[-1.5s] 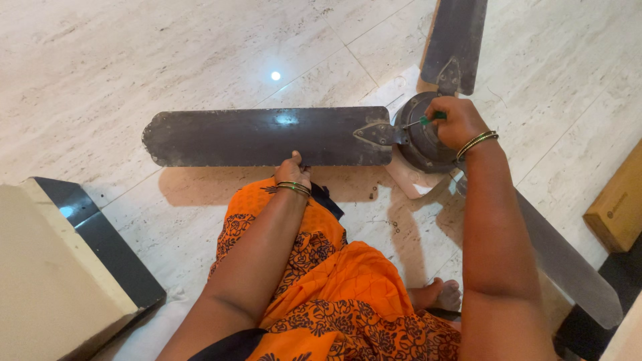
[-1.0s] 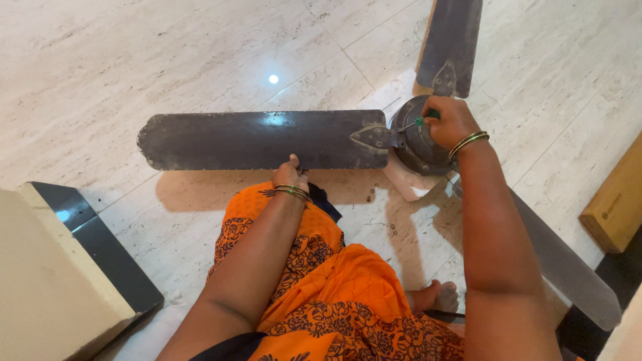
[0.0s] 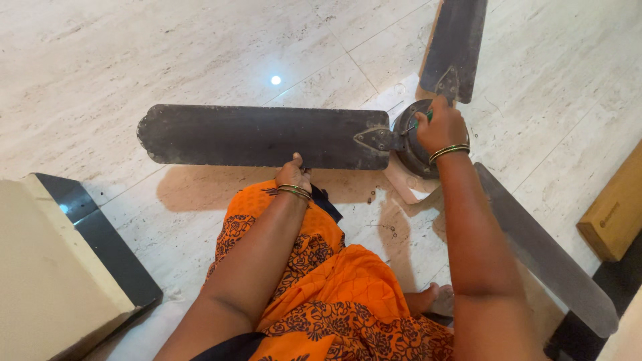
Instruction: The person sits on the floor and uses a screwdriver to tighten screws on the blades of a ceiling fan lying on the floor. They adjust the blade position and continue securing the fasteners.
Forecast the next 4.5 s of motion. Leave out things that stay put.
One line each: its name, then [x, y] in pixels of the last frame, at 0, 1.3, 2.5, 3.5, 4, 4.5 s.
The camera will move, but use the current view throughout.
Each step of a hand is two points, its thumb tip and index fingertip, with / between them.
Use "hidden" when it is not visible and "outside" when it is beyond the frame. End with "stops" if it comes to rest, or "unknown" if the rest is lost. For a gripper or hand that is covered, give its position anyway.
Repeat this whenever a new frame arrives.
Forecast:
right hand: [418, 114]/[432, 110] [428, 121]/[432, 113] [436, 120]/[432, 108] [428, 110]/[435, 110] [429, 116]/[437, 109] [425, 118]/[421, 105]

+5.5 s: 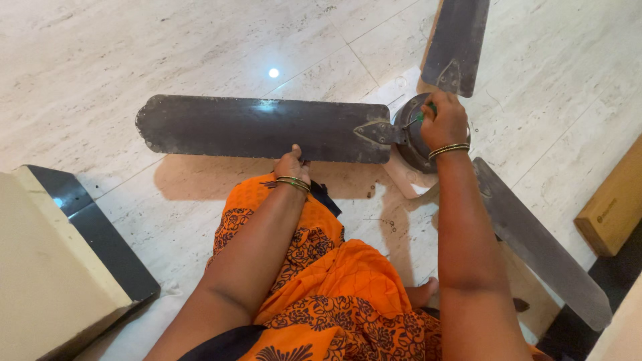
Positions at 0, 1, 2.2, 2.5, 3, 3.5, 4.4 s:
right hand: [427, 109]/[430, 104] [430, 107]/[438, 106] [431, 111]/[427, 98] [431, 105]/[438, 103] [427, 107]/[436, 106] [420, 116]/[416, 100] [427, 110]/[432, 106]

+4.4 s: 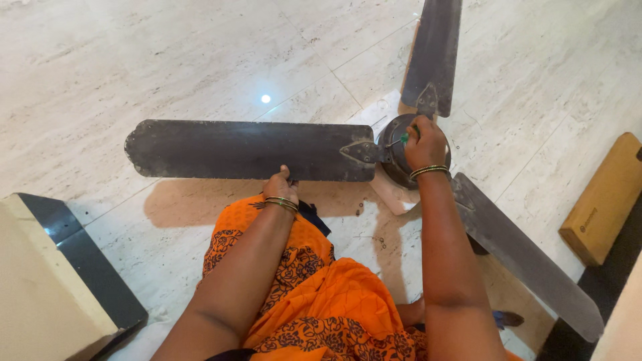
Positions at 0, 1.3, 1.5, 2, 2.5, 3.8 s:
right hand: [410, 129]/[414, 126] [405, 136]/[401, 125] [401, 131]/[400, 125] [404, 129]/[412, 127] [405, 132]/[405, 125] [408, 133]/[402, 121]

